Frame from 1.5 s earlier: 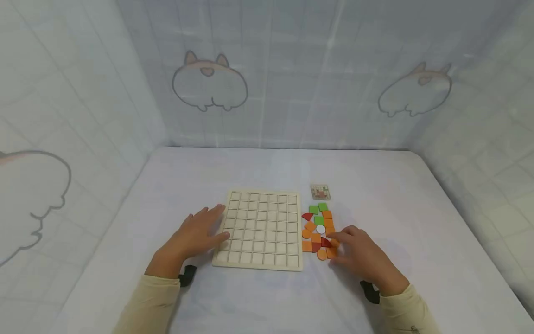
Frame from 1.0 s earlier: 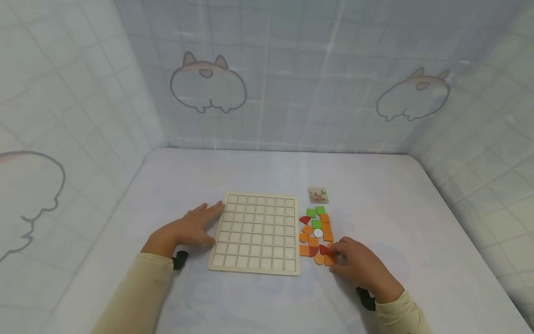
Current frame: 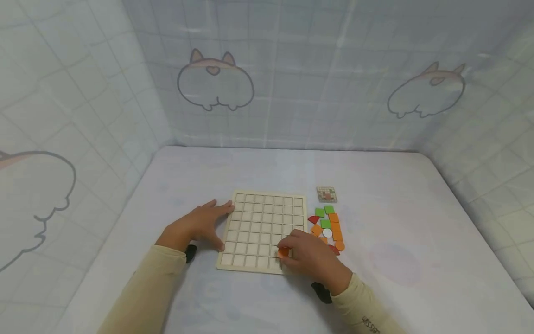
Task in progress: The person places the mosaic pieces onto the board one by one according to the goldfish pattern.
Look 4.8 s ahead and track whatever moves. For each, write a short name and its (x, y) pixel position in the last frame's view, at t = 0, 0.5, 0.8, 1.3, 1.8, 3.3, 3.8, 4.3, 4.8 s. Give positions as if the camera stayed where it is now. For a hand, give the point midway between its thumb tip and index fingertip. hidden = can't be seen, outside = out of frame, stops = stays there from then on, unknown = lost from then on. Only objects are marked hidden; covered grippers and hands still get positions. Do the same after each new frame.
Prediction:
orange square tile: (284, 251) (276, 250) stops
red quarter-circle tile: hidden hidden hidden hidden (322, 250) (319, 256) (286, 251) stops
right hand: (274, 257) (264, 258) (262, 259) (309, 248) (315, 258) (312, 265) (281, 259) (279, 259) (293, 250)

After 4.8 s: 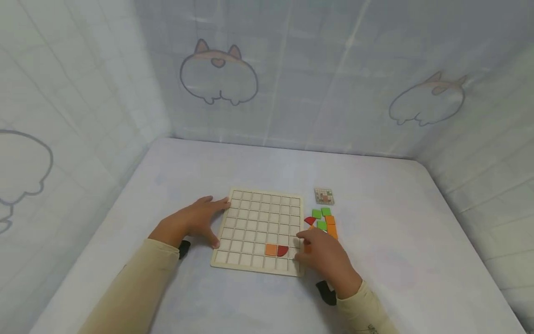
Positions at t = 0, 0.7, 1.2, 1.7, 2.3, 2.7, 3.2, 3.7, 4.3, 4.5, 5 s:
orange round tile: (335, 247) (335, 247) (337, 249) (330, 247) (244, 252) (236, 248) stops
right hand: (289, 249) (329, 258) (326, 258) (319, 252) (235, 256) (225, 254) (227, 251) (227, 251) (294, 246) (308, 250) (316, 270)

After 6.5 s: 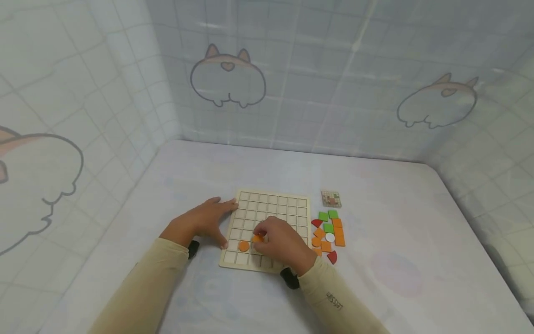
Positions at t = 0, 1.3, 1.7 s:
orange round tile: (258, 238) (233, 231) (236, 230)
right hand: (247, 244) (226, 233) (242, 237)

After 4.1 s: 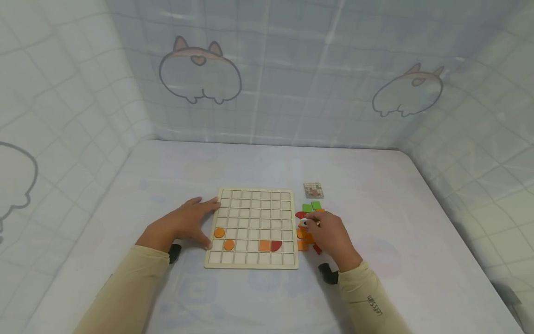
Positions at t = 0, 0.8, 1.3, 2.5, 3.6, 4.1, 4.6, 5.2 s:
white round eye tile: (305, 223) (244, 235) (242, 229) (244, 234) stops
orange square tile: (303, 246) (303, 246) (303, 246) (304, 246) (275, 243) (254, 247) stops
right hand: (299, 223) (235, 233) (231, 233) (294, 249) (268, 247) (245, 252) (245, 253) (276, 244)

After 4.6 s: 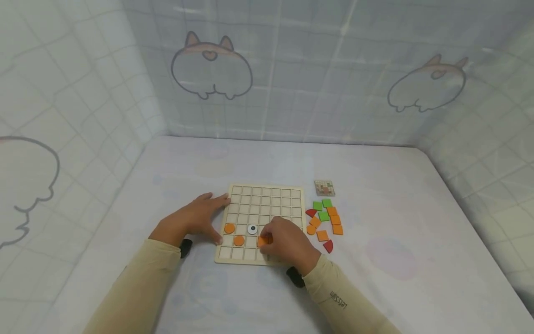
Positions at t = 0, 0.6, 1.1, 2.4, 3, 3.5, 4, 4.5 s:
red quarter-circle tile: (328, 246) (328, 246) (328, 246) (326, 249) (267, 240) (251, 240) stops
right hand: (253, 248) (284, 240) (323, 248) (316, 256) (255, 245) (242, 247) (244, 253) (281, 237)

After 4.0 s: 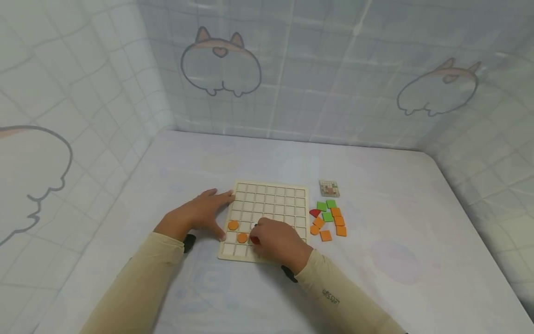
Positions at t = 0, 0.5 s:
right hand: (246, 250) (284, 236)

